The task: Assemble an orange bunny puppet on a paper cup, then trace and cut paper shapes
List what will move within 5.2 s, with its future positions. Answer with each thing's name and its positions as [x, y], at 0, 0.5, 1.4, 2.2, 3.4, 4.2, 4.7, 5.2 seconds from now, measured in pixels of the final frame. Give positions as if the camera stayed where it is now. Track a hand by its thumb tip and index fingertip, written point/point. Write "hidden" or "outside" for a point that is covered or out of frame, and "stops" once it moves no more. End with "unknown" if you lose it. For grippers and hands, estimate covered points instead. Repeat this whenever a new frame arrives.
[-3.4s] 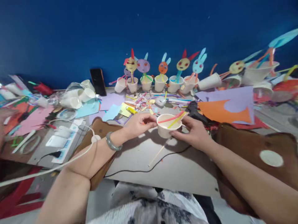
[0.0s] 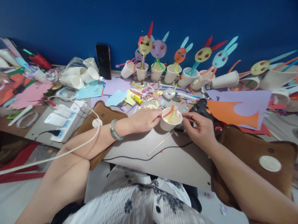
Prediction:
white paper cup with colored straws: [171, 119] [169, 121] [166, 120] [163, 123] [164, 123] [162, 120] stops
left hand: [159, 117]/[159, 121] [158, 120]/[153, 123] [164, 116]/[165, 110] [165, 116]/[165, 116] [163, 114]/[163, 117] [156, 90]/[159, 99] [153, 90]/[156, 99] [152, 90]/[154, 99]
right hand: [180, 117]/[178, 119] [177, 120]/[177, 122] [174, 119]/[175, 119] [171, 123]/[172, 124] [167, 124]/[170, 124] [174, 120]/[174, 118] [185, 111]/[179, 112] [181, 112]/[179, 112]

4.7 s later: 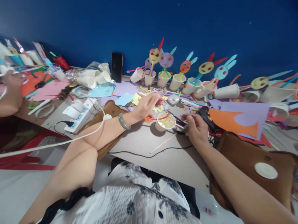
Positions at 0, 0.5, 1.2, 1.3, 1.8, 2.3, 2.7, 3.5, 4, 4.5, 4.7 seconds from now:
left hand: [160, 93]/[162, 102] [160, 93]/[160, 102] [164, 97]/[163, 106] [165, 97]/[162, 107] [169, 112]/[167, 114] [169, 135]/[170, 117] [169, 135]/[171, 115] [169, 134]/[169, 112] [173, 133]/[169, 108] [180, 141]/[177, 137] [170, 154]/[166, 150]
right hand: [187, 115]/[182, 116] [184, 116]/[182, 116] [187, 116]/[180, 119] [187, 117]/[179, 120] [188, 117]/[178, 120] [186, 118]/[177, 119] [178, 125]/[175, 123] [187, 150]/[184, 142] [192, 169]/[190, 163] [193, 176]/[191, 172] [186, 172]/[183, 169]

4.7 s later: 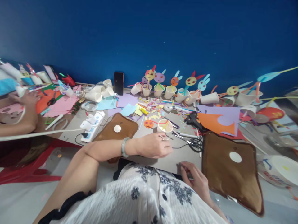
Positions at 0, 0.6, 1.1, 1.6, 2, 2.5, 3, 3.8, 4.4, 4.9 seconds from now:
white paper cup with colored straws: [165, 127] [165, 127] [165, 127] [165, 127] [165, 127] [165, 127] [171, 122] [158, 130] [151, 139] [154, 136]
small light blue paper sheet: [129, 110] [129, 106] [125, 93] [126, 110] stops
left hand: [169, 153]/[166, 150] [132, 115]/[132, 118] [127, 108]/[131, 102] [146, 120]/[146, 118] [148, 125]/[147, 119] [150, 114]/[152, 114] [162, 132]/[165, 122] [153, 108]/[153, 108] [159, 136]/[157, 135] [162, 129]/[157, 131]
right hand: [183, 167]/[180, 164] [174, 161]/[173, 159] [173, 160]/[173, 158] [173, 161]/[172, 159] [173, 161]/[172, 158] [173, 160]/[173, 159] [176, 136]/[182, 132] [167, 133]/[165, 134] [161, 140]/[161, 143] [155, 124]/[160, 125]

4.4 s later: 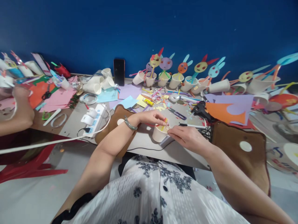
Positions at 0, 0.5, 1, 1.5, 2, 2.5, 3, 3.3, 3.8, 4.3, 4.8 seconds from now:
white paper cup with colored straws: [160, 133] [163, 129] [161, 130] [162, 128] [162, 122] [167, 116] [170, 115] [171, 115] [169, 116] [168, 117] [166, 116]
yellow glue tube: [148, 101] [148, 101] [148, 101] [148, 102] [164, 91] [169, 98] [166, 99] [167, 99] [166, 99] [166, 100] [174, 93]
left hand: [169, 129]/[165, 128] [172, 121]/[165, 124] [171, 123]/[164, 125] [169, 118]/[167, 121] [168, 111]/[166, 114] [169, 106]/[169, 111] [167, 103]/[169, 109] [166, 103]/[169, 108] [166, 103]/[168, 109] stops
right hand: [170, 133]/[169, 135] [164, 116]/[168, 117] [162, 113]/[166, 116] [149, 103]/[153, 104] [162, 95]/[165, 97] [169, 100]/[167, 105] [171, 108]/[170, 104] [170, 104]/[168, 106] [170, 105]/[164, 107] [169, 103]/[163, 109] [175, 97]/[175, 100]

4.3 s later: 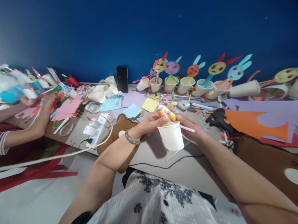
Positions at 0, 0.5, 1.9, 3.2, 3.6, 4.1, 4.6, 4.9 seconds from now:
white paper cup with colored straws: [171, 136] [171, 132] [168, 139] [167, 138] stops
yellow glue tube: [169, 113] [179, 104] [175, 123] [174, 123] [181, 120] [177, 119] stops
left hand: [170, 118]/[174, 123] [171, 116]/[172, 122] [167, 124]/[165, 128] stops
right hand: [174, 115]/[168, 121] [182, 109]/[182, 111] [171, 123]/[168, 120] [170, 124]/[167, 121] [175, 119]/[174, 116] [173, 119]/[173, 116] [171, 121]/[169, 118] [171, 121]/[171, 119]

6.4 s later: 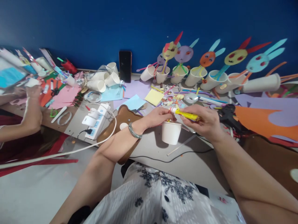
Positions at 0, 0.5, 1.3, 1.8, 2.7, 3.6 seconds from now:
yellow glue tube: [186, 114] [196, 109] [190, 110] [188, 111] [191, 108] [192, 101]
left hand: [174, 117]/[174, 121] [174, 117]/[175, 121] [175, 118]/[176, 122] [175, 117]/[175, 122] [175, 118]/[175, 123] [180, 121]/[179, 126]
right hand: [181, 115]/[179, 112] [186, 110]/[188, 105] [184, 112]/[183, 108] [182, 113]/[181, 108] [184, 110]/[184, 105] [181, 110]/[186, 96]

